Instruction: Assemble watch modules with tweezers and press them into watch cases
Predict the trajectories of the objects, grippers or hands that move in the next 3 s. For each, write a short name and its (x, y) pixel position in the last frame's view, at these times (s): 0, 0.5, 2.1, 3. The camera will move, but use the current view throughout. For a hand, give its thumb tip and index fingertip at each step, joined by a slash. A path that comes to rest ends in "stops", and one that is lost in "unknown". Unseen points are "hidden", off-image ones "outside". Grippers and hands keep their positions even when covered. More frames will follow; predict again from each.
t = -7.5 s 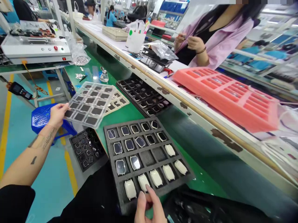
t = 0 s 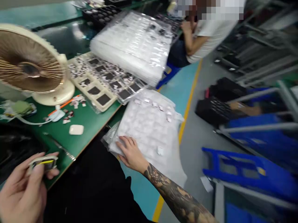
watch case with yellow module: (43, 164) (28, 168) (17, 178) (10, 193)
white watch back cover: (76, 129) (78, 129) (29, 168) (20, 184)
left hand: (45, 164)/(41, 155) (23, 171)/(27, 154) (22, 177)/(19, 169) (23, 192)/(10, 185)
right hand: (120, 156)/(116, 145) (72, 139)/(63, 133) (19, 170)/(15, 174) unknown

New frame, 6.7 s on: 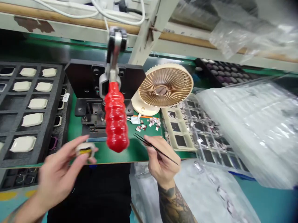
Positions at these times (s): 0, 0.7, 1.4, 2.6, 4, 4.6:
black tweezers: (156, 149) (124, 145) (123, 141) (132, 146) stops
watch case with yellow module: (86, 151) (107, 144) (103, 141) (111, 145) (105, 137) (116, 149)
left hand: (84, 155)/(83, 139) (108, 146)/(109, 134) (104, 143)/(106, 131) (112, 148)/(113, 140) (106, 138)/(109, 135) (115, 152)/(117, 149)
right hand: (146, 146)/(143, 138) (119, 146)/(117, 142) (125, 142)/(125, 138) (161, 132)/(156, 126) (183, 122)/(176, 121) (154, 136)/(152, 135)

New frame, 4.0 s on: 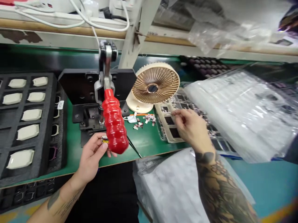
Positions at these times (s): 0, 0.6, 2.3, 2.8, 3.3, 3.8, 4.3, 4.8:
watch case with yellow module: (105, 140) (119, 150) hidden hidden (112, 154) (100, 145) (101, 140) (101, 141)
white watch back cover: hidden hidden outside outside (223, 220) (96, 168) (94, 150) (99, 142)
left hand: (107, 141)/(109, 138) (117, 153)/(118, 150) unknown
right hand: (177, 116)/(171, 115) (152, 132)/(150, 132) (140, 168)/(143, 159) outside (220, 210)/(210, 200) (102, 161)/(102, 156) (102, 155)/(100, 150) (109, 146)/(105, 141)

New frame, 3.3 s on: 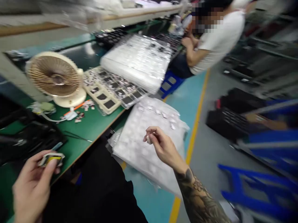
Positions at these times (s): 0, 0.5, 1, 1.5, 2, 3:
watch case with yellow module: (53, 160) (34, 161) (37, 156) (34, 158) (34, 159) (15, 179)
white watch back cover: (149, 139) outside (4, 175) (9, 162) (7, 165) outside
left hand: (57, 158)/(50, 151) (48, 158)/(41, 148) (40, 156)/(38, 148) (37, 163)/(33, 147) (30, 163)/(31, 148) (27, 177)/(19, 172)
right hand: (150, 133)/(145, 132) (28, 176)/(14, 173) (39, 169)/(27, 168) (44, 155)/(25, 156) (38, 156)/(31, 155) unknown

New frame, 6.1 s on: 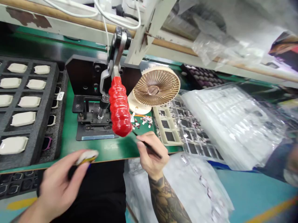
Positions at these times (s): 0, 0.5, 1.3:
black tweezers: (147, 145) (128, 140) (107, 131)
right hand: (137, 141)/(137, 137) (127, 149)/(126, 143) (122, 142)/(118, 138)

